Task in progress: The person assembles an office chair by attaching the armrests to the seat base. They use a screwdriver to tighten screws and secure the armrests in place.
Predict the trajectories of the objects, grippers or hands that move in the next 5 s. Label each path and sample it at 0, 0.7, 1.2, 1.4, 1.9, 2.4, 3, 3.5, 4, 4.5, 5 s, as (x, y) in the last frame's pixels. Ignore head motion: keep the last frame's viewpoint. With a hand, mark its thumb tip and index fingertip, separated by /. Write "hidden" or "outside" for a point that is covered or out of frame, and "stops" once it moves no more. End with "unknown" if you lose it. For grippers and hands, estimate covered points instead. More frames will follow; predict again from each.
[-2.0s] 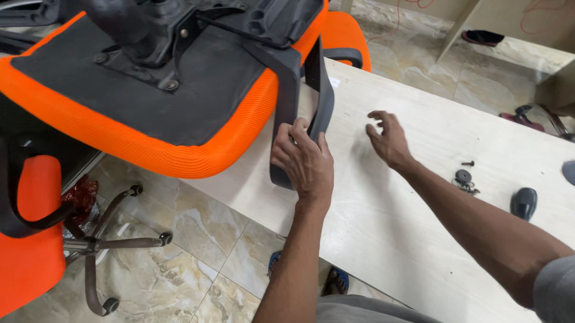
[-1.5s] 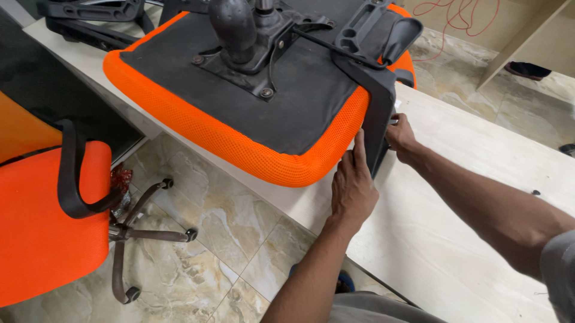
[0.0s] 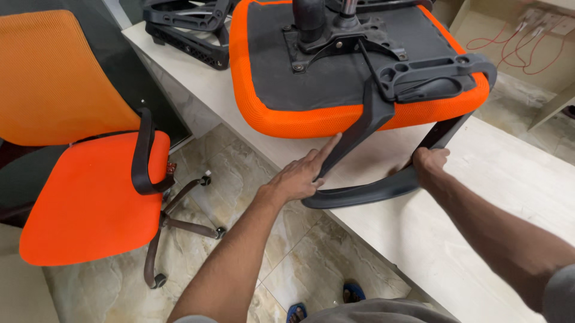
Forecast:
orange office chair seat with armrests and gas lift: (350, 63) (341, 63) (339, 68) (340, 64) (358, 75) (361, 76) (352, 90) (351, 99) (363, 87) (357, 89) (346, 103)
left hand: (321, 184)/(336, 133) (310, 147)/(297, 135) (306, 129)/(293, 127) (290, 116)/(281, 112) (293, 97)/(285, 98) (294, 100)/(290, 99) (375, 11)/(359, 1) (393, 22)/(377, 21) (404, 1)/outside (409, 9)/(404, 2) (393, 6)/outside
right hand: (419, 153)/(438, 154) (426, 134)/(423, 134) (447, 130)/(442, 121) (432, 140)/(433, 131) (428, 138)/(434, 137) (428, 141)/(433, 141) (417, 140)/(424, 137) (429, 148)/(436, 147) (418, 150)/(430, 140) (315, 172)/(358, 177) (273, 206)/(275, 210)

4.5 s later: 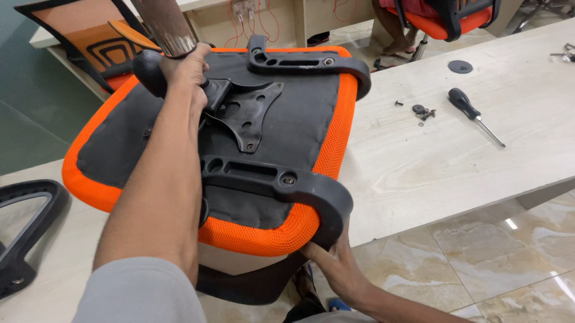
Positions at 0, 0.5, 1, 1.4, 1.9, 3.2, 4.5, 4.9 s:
orange office chair seat with armrests and gas lift: (220, 139) (221, 157) (221, 150) (228, 135) (210, 143) (199, 134) (199, 136) (193, 135)
left hand: (210, 52)/(198, 50) (195, 59)/(176, 53) (192, 62)/(181, 57) (186, 62)/(177, 60) (107, 143)/(87, 130) (20, 258)/(28, 257) (81, 255)/(57, 251) (73, 261)/(51, 254)
right hand: (303, 243)/(322, 204) (282, 305)/(282, 304) outside (204, 290)/(201, 286) (322, 195)/(344, 173) (253, 257)/(293, 226) (259, 255)/(300, 227) (277, 258)/(303, 221)

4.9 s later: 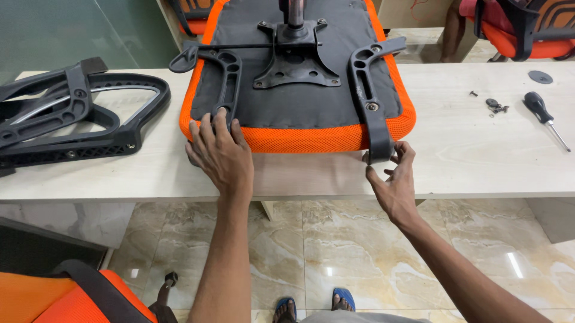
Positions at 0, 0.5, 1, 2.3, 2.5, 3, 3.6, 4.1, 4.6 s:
orange office chair seat with armrests and gas lift: (296, 74) (276, 83) stops
small metal bolt: hidden hidden hidden hidden (506, 126) (511, 124) (520, 117) stops
left hand: (238, 121)/(223, 113) (374, 101)/(375, 98) (468, 130)/(466, 129) (474, 138)/(470, 141) (480, 132)/(476, 135) (491, 115)/(488, 105) (510, 116)/(499, 112) (506, 118)/(497, 116) (509, 122)/(503, 120)
right hand: (371, 167)/(399, 143) (403, 138)/(407, 121) (448, 143)/(445, 139) (504, 133)/(499, 124) (509, 131)/(503, 126) (516, 123)/(509, 125) (521, 116)/(516, 120) stops

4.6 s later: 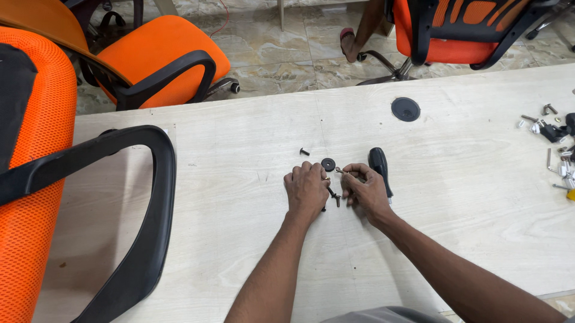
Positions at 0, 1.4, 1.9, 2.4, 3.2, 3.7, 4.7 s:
small metal bolt: (345, 173) outside outside outside outside outside outside
small silver washer: (327, 180) outside outside outside outside hidden hidden
left hand: (328, 183)/(323, 178) outside outside outside outside outside outside
right hand: (344, 174)/(344, 172) outside outside outside outside outside outside

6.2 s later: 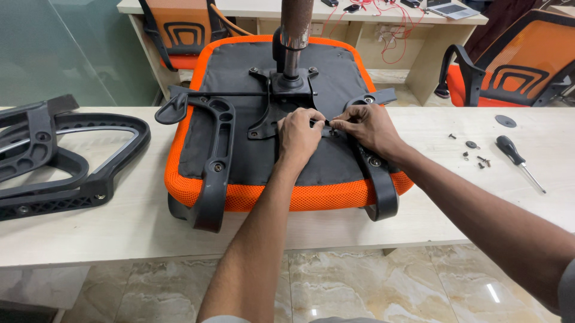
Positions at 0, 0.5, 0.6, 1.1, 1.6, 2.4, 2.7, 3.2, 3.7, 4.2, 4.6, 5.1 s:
right hand: (334, 125)/(337, 124) (333, 126)/(340, 126) (333, 127)/(340, 126) (333, 130)/(339, 129) (332, 130)/(330, 126) (325, 130)/(336, 127) stops

